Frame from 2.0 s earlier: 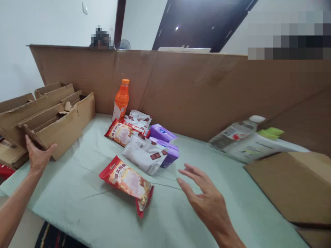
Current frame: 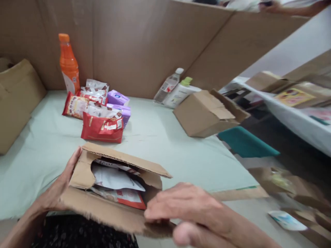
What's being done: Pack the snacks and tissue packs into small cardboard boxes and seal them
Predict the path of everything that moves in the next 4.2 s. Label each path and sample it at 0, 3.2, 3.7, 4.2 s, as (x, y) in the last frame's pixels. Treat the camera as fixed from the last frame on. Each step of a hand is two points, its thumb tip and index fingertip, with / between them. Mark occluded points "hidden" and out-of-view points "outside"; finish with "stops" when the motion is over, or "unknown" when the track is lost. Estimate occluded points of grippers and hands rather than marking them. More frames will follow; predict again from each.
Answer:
long taped cardboard box: (116, 189) (24, 105) (37, 98) (37, 98)
small cardboard box with notched flaps: (207, 113) (207, 113) (204, 104) hidden
left hand: (85, 204)/(78, 149) (34, 118)/outside unknown
right hand: (163, 228)/(141, 217) (121, 125)/(118, 120) (208, 103)/(226, 95) unknown

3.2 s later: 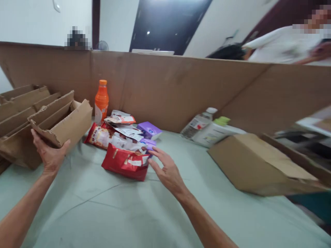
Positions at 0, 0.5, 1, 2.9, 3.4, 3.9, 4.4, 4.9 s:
long taped cardboard box: (65, 125) (74, 120) stops
small cardboard box with notched flaps: (261, 164) (266, 154) hidden outside (115, 227) (127, 187) (125, 180) (121, 184)
right hand: (149, 159)/(146, 152) (272, 153)/(302, 147) unknown

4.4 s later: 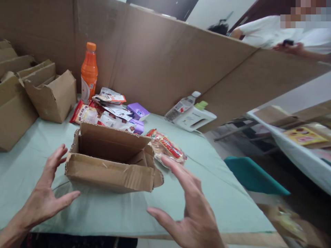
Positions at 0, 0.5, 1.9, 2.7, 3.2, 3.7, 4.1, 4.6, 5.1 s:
small cardboard box with notched flaps: (111, 160) (107, 164) hidden (112, 170) (114, 173) (117, 177) (119, 174) (118, 165) (116, 166)
clear and red rice cracker bag: (167, 148) (167, 148) (167, 148) (283, 124) (100, 165) (95, 165) (114, 172) (114, 172) hidden
left hand: (76, 185)/(63, 149) (65, 194)/(80, 184) unknown
right hand: (150, 198)/(165, 165) (133, 231)/(125, 206) (168, 166)/(161, 153) (277, 163)/(255, 140) (119, 173)/(106, 161) (107, 182)/(96, 168) (169, 166)/(159, 156) (148, 171)/(138, 164) (137, 191)/(130, 163)

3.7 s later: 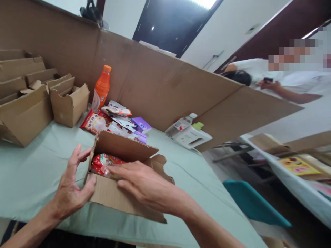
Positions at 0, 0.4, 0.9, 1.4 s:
small cardboard box with notched flaps: (127, 176) (128, 174) (126, 168) (123, 169)
clear and red rice cracker bag: (106, 165) (125, 171) (125, 171) hidden
left hand: (90, 174)/(80, 146) (97, 195)/(102, 159) (101, 168)/(105, 151) (101, 166)/(110, 150)
right hand: (116, 181)/(105, 169) (171, 171)/(163, 163) (153, 176)/(144, 168) (141, 194)/(136, 167)

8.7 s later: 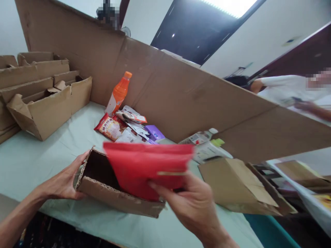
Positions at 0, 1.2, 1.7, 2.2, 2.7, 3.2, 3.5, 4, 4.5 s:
long taped cardboard box: (114, 187) hidden (120, 186) (119, 185) (119, 189) (122, 189) (119, 189) (118, 188) (125, 180)
red snack bag: (147, 169) (127, 194) stops
white pouch with brown squares: (129, 138) (129, 138) (127, 144) (121, 157) (112, 177) (116, 177) stops
white pouch with brown squares: hidden hidden hidden (139, 143) (139, 143) (133, 141) (140, 140) (118, 165) (124, 171)
right hand: (154, 179)/(154, 179) (159, 162)/(147, 161) (136, 148)/(134, 144) unknown

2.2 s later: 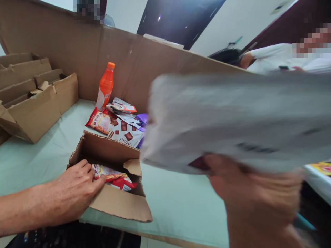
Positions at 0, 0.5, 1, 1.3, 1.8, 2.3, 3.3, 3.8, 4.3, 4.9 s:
long taped cardboard box: (110, 176) (109, 179) (112, 178) (110, 179) (109, 178) (109, 168) (103, 157) (182, 188) (267, 198) (218, 161)
white pouch with brown squares: (113, 149) (103, 169) (106, 168) (106, 168) (106, 168) (106, 168) hidden hidden hidden hidden
white pouch with brown squares: (126, 134) (126, 134) (124, 133) (127, 130) (106, 157) (109, 161) hidden hidden hidden hidden
purple tissue pack: (142, 133) (142, 133) (142, 133) (142, 133) (142, 133) (142, 133) (142, 133) (142, 133) (142, 133) (134, 136)
left hand: (87, 194)/(102, 183) (77, 203)/(100, 182) (76, 199)/(100, 180) (76, 197)/(99, 180) (80, 197)/(98, 181) (68, 176)/(82, 160) unknown

